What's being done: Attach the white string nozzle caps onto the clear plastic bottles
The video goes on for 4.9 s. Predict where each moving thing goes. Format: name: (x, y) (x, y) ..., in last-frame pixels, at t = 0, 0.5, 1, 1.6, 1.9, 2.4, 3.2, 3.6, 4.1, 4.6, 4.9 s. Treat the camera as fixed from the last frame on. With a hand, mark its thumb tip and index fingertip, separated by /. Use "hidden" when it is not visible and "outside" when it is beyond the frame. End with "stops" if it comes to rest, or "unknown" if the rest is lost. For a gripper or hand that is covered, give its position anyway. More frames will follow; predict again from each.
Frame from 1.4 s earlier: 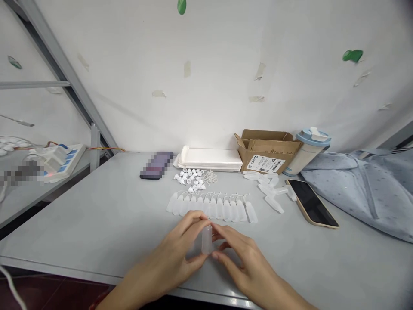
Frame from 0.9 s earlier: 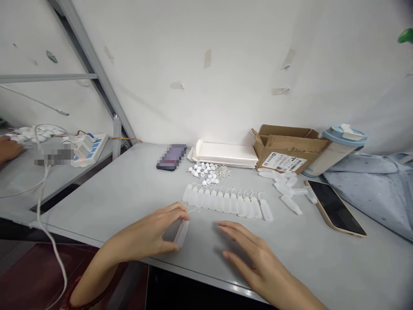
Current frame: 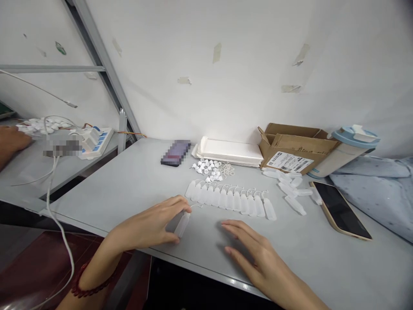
clear plastic bottle: (296, 205) (296, 205) (296, 205) (293, 203) (293, 188) (259, 201) (258, 204) (260, 207) (258, 212) (254, 204) (254, 206)
white string nozzle cap: hidden hidden hidden (233, 162) (228, 157) (242, 194) (247, 199) (248, 198) (249, 203) (249, 197) hidden
left hand: (177, 235)/(191, 215) (210, 187)/(212, 185) unknown
right hand: (230, 249)/(218, 226) (265, 210)/(256, 197) (294, 184)/(290, 186) (297, 206)/(292, 200) (294, 193)/(293, 187) (257, 203)/(264, 204) (254, 208)/(254, 196) (256, 210)/(251, 196) (253, 215)/(251, 199) (254, 210)/(253, 200) (254, 209)/(252, 202)

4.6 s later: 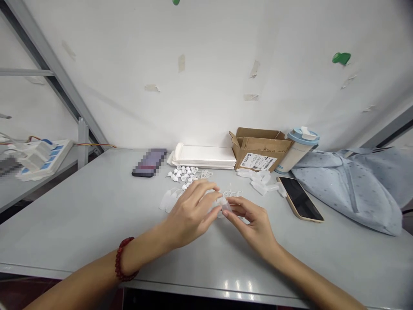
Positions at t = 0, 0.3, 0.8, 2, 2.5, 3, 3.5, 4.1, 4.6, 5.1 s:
clear plastic bottle: (225, 207) (225, 209) (183, 241) (166, 243) stops
white string nozzle cap: (220, 201) hidden hidden (171, 228) stops
left hand: (217, 207)/(224, 197) (226, 223)/(227, 207) (175, 249)/(191, 229) (155, 259)/(169, 227) (158, 256)/(170, 222) (172, 233)/(176, 213) (196, 179)/(204, 182) (192, 180)/(202, 181) (195, 173)/(203, 173) (199, 170)/(202, 166)
right hand: (225, 213)/(224, 203) (225, 212)/(224, 205) (201, 248)/(192, 234) (174, 268)/(171, 242) (169, 259)/(172, 236) (182, 246)/(181, 231) (251, 180)/(247, 179) (253, 182)/(249, 176) (252, 180)/(243, 175) (250, 179)/(239, 175)

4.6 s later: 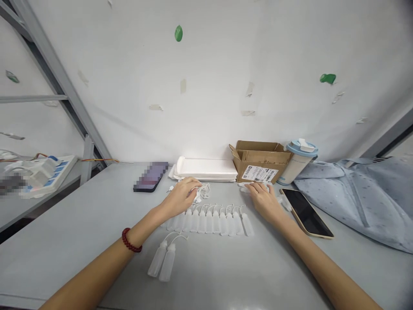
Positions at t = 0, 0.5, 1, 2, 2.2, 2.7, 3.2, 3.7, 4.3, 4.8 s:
clear plastic bottle: hidden (245, 188) (232, 205) (230, 217) (227, 221) (225, 226) (226, 227) (224, 227) (218, 240) (177, 276)
white string nozzle cap: hidden (200, 182) (214, 202) (221, 211) (219, 212) (220, 216) (221, 221) (222, 220) hidden hidden
left hand: (197, 188)/(204, 187) (200, 185)/(204, 179) (213, 198)/(216, 197) (222, 206)/(223, 210) (222, 207)/(224, 211) (221, 210)/(221, 225) (222, 218)/(222, 230) (227, 229)/(220, 231) (215, 247)/(227, 228) (167, 288)/(193, 264)
right hand: (255, 193)/(245, 187) (252, 192)/(241, 188) (238, 210)/(228, 199) (233, 225)/(225, 209) (232, 226)/(221, 208) (230, 230)/(220, 212) (229, 230)/(222, 213) (225, 229)/(218, 220) (220, 232)/(210, 222) (199, 289)/(185, 260)

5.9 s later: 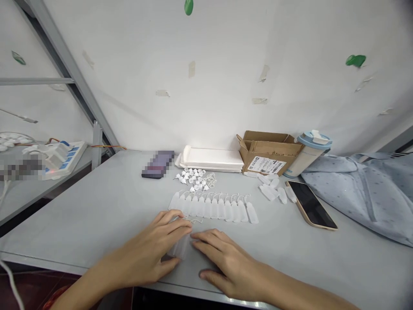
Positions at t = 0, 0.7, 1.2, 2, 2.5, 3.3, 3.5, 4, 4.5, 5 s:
clear plastic bottle: hidden hidden hidden hidden hidden (265, 189) (263, 190) (252, 187) (236, 204) (237, 206)
white string nozzle cap: hidden hidden hidden hidden hidden hidden hidden (212, 176) (231, 196) (233, 200)
left hand: (173, 254)/(198, 235) (174, 254)/(195, 235) (174, 253)/(195, 236) (177, 257)/(193, 235) (205, 187)/(210, 187) (207, 177)/(216, 172) (202, 178)/(211, 167) (209, 178)/(218, 175) (226, 198)/(234, 199) (225, 205)/(239, 205)
right hand: (204, 279)/(189, 245) (204, 279)/(188, 245) (204, 278)/(190, 248) (204, 275)/(192, 251) (249, 193)/(242, 190) (264, 192)/(262, 187) (263, 193)/(261, 189) (252, 190)/(250, 185) (237, 209)/(233, 195) (238, 211)/(233, 196)

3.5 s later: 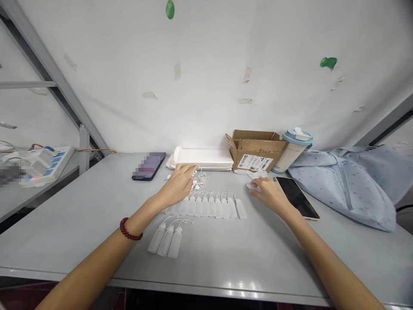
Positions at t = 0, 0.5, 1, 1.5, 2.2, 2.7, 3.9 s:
clear plastic bottle: (252, 187) (240, 184) (223, 201) (224, 203) (223, 202) (223, 207) (185, 249)
white string nozzle cap: hidden (200, 176) (217, 194) (220, 197) (222, 195) hidden hidden
left hand: (192, 178)/(201, 167) (197, 177)/(205, 174) (213, 196)/(220, 197) (212, 202)/(225, 202) (216, 206)/(226, 202) (224, 217)/(230, 198) (182, 270)/(195, 239)
right hand: (252, 190)/(251, 186) (240, 187)/(238, 182) (224, 205)/(221, 193) (225, 208)/(219, 194) (225, 202)/(221, 194) (227, 200)/(217, 191) (203, 261)/(188, 236)

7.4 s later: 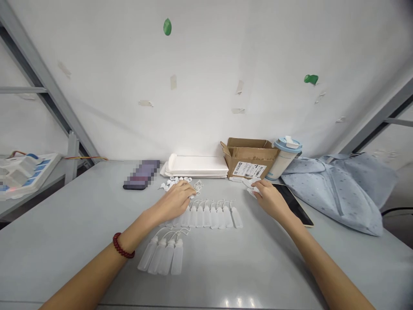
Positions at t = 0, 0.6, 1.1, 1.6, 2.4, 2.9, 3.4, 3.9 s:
clear plastic bottle: hidden (254, 191) (249, 192) (230, 198) (226, 205) (220, 214) (220, 217) (223, 218)
white string nozzle cap: hidden hidden (193, 188) (198, 199) (203, 208) (210, 214) stops
left hand: (186, 197)/(198, 197) (181, 196)/(199, 185) (184, 193)/(201, 185) (195, 201)/(214, 196) (199, 210)/(216, 211) (212, 215)/(210, 223) (214, 216)/(215, 215) (215, 215)/(218, 214)
right hand: (256, 191)/(251, 187) (256, 194)/(252, 187) (250, 194)/(246, 188) (233, 202)/(229, 191) (229, 208)/(221, 195) (226, 216)/(214, 206) (224, 220)/(212, 209) (221, 221)/(214, 212)

